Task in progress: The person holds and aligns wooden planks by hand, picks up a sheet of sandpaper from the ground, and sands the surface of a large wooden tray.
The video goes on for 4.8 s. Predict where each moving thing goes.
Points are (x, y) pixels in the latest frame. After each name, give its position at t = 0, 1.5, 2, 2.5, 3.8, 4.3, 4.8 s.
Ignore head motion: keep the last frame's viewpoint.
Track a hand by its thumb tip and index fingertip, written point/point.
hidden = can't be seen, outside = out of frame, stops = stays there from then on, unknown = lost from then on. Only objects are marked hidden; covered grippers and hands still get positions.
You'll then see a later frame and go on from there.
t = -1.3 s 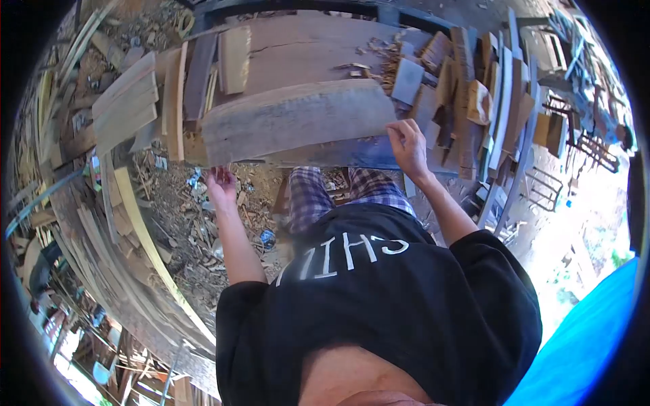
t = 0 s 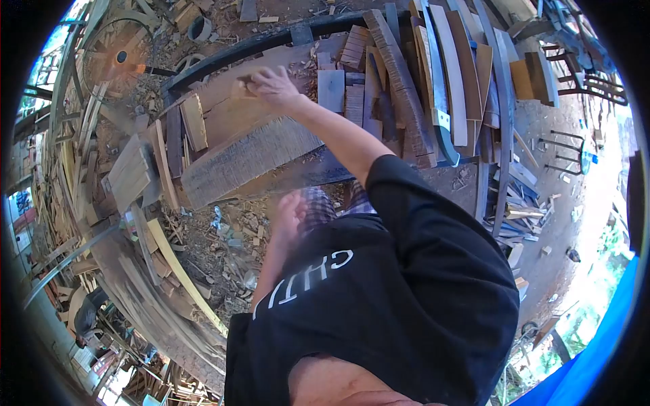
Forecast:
handsaw with black handle: (438, 91) (329, 96) (323, 102) stops
short light wooden slat: (483, 81) (483, 81) (482, 85) (519, 100) (263, 123) (263, 123) (248, 120)
long pale wooden plank: (452, 73) (452, 73) (452, 73) (452, 73) (453, 68) (448, 63) (446, 55)
left hand: (296, 196)/(298, 192) (305, 183)/(306, 182) (309, 186)/(311, 184) (315, 180)/(317, 178) (284, 154)/(260, 147) (288, 153)/(258, 145) (256, 161)/(235, 155)
right hand: (259, 102)/(253, 90) (357, 139)/(370, 129) (483, 85)/(493, 88) (527, 99)/(521, 100) (452, 107)/(469, 103) (446, 103)/(459, 104) (443, 101)/(460, 99)

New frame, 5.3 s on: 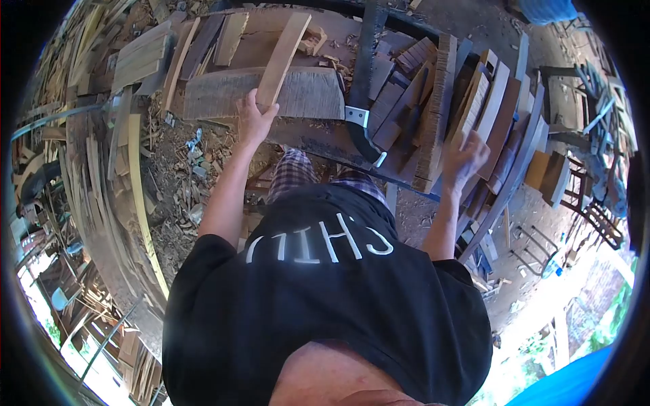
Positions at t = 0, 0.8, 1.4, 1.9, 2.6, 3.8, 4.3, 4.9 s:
handsaw with black handle: (361, 83) (367, 69) outside (340, 29) (342, 59) (131, 77) (131, 77) hidden
short light wooden slat: (281, 63) (257, 65) (195, 56) (192, 62) (196, 57) stops
left hand: (276, 107)/(255, 89) (252, 105)/(235, 93) (181, 85)/(169, 77) (165, 98)/(157, 95) (197, 133)/(193, 129) (172, 189)/(174, 188) (174, 152)/(178, 156) (178, 178)/(182, 181)
right hand: (461, 134)/(471, 133) (361, 137)/(373, 131) (305, 82)/(326, 59) (348, 95)/(367, 97) (355, 135)/(369, 120) (174, 100)/(176, 98) (154, 70)/(157, 68) (130, 127)/(131, 125)

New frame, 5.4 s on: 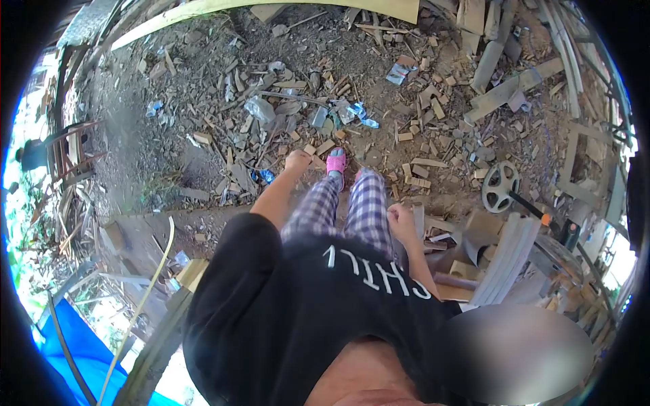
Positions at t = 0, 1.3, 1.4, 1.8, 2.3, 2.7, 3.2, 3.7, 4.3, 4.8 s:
grey sandpaper sheet: (319, 117) (358, 144) (369, 151) (377, 143) (407, 108) (461, 75) (500, 72) (504, 62) (553, 102) (572, 156)
left hand: (311, 159)/(309, 159) (353, 148)/(351, 144) (363, 156)/(361, 149) (371, 144)/(371, 141) (410, 97)/(410, 100) (452, 61)/(448, 67) (508, 64)/(501, 63) (509, 54)/(502, 55) (552, 87)/(548, 88) (574, 62)/(567, 59)
right hand: (390, 213)/(391, 210) (366, 168)/(367, 167) (369, 161)/(368, 163) (380, 147)/(378, 159) (414, 115)/(414, 120) (476, 78)/(472, 83) (523, 77)/(511, 68) (525, 69)/(512, 61) (559, 112)/(552, 101) (576, 165)/(573, 159)

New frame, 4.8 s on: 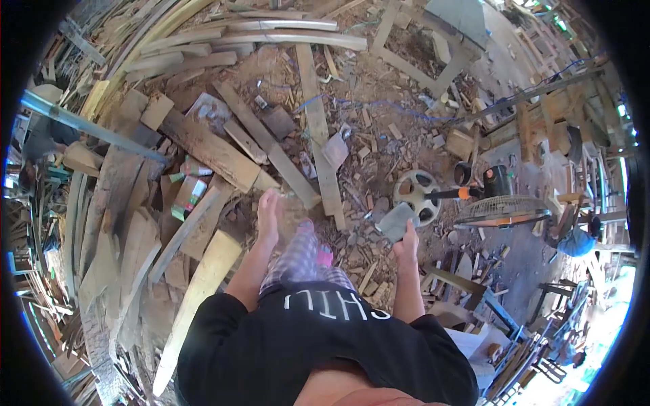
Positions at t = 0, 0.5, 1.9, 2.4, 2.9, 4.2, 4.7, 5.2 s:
grey sandpaper sheet: (397, 222) (384, 201) (429, 51) (409, 5) outside outside outside outside
left hand: (274, 194)/(273, 190) (271, 164)/(277, 170) (396, 28)/(394, 31) (355, 4)/(354, 7) outside outside outside outside
right hand: (409, 218)/(402, 212) (395, 194)/(387, 192) (431, 47)/(427, 51) (410, 2)/(408, 5) outside outside outside outside

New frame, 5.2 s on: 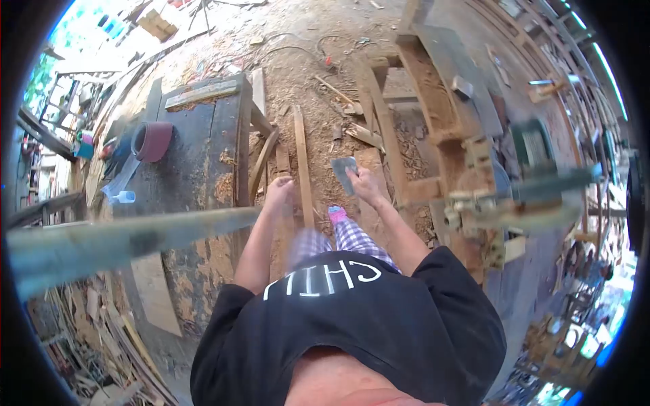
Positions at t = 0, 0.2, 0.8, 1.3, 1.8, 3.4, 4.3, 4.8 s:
grey sandpaper sheet: (344, 174) (333, 123) (322, 34) (323, 6) (323, 2) outside outside outside
left hand: (291, 181)/(290, 178) (286, 141)/(285, 139) (270, 41)/(269, 44) (251, 25)/(252, 25) (242, 8)/(241, 7) outside outside outside
right hand: (347, 171)/(349, 179) (336, 116)/(338, 126) (322, 27)/(324, 36) (320, 3)/(324, 7) outside/(325, 3) outside outside outside

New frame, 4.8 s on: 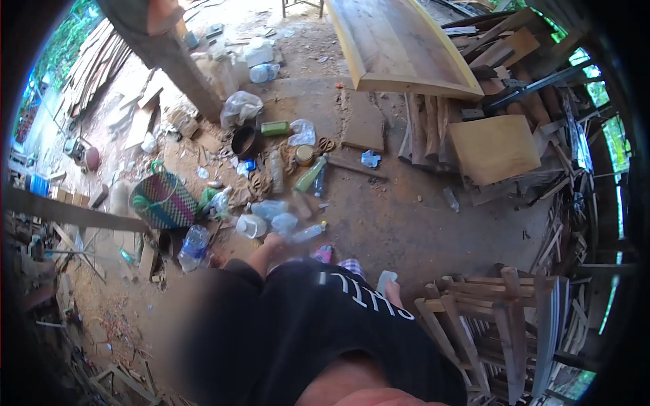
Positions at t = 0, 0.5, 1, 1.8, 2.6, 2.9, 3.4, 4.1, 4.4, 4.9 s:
grey sandpaper sheet: (386, 283) (415, 172) (429, 74) (399, 47) (395, 33) (355, 1) (366, 5) (396, 30) (390, 16) (399, 33)
left hand: (285, 238)/(283, 242) (293, 177)/(293, 181) (292, 120)/(292, 122) (279, 31)/(279, 34) (315, 5)/(314, 8) outside outside outside/(353, 1) outside (363, 2)/outside
right hand: (390, 277)/(387, 283) (417, 164)/(414, 170) (427, 71)/(425, 80) (395, 44)/(401, 49) (390, 32)/(395, 34) (356, 1)/(356, 2) (356, 5)/(367, 5) (391, 29)/(396, 30) (381, 14)/(387, 15) (399, 31)/(405, 34)

